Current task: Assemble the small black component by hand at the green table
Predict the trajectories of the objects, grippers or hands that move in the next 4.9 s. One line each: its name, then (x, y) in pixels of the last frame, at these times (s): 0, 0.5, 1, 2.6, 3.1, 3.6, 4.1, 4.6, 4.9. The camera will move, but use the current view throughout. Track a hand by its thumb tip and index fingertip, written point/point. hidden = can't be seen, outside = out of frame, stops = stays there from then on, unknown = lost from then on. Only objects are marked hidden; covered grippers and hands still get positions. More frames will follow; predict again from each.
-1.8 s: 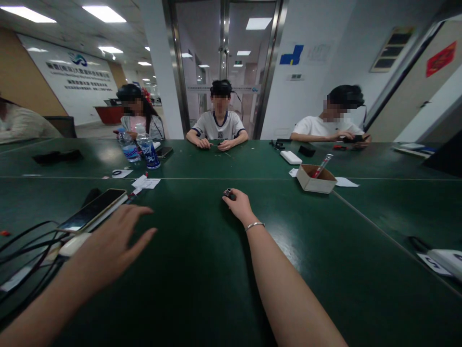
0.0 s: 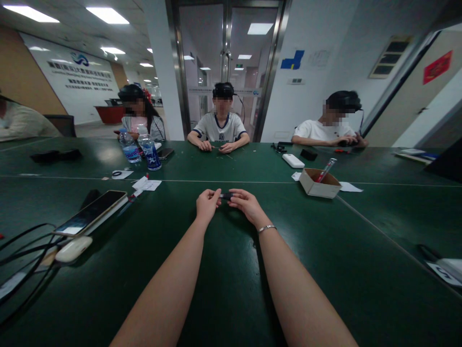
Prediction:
left hand: (221, 190)/(219, 195) (219, 190)/(219, 196) (222, 191)/(220, 196) (145, 196)/(143, 181) (111, 207)/(93, 193) (77, 209)/(82, 213) (76, 215)/(81, 210) (120, 181)/(112, 178) (200, 188)/(198, 183)

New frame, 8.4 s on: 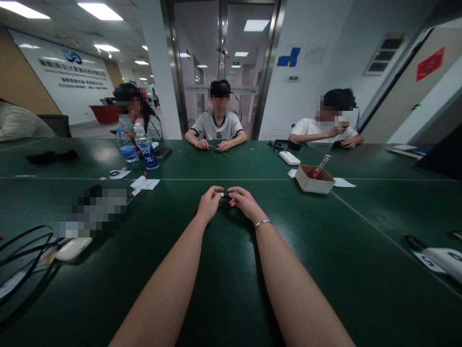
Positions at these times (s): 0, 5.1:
small black component with a silver tip: (226, 195) (235, 203)
left hand: (219, 194)/(223, 191) (234, 202)/(237, 198)

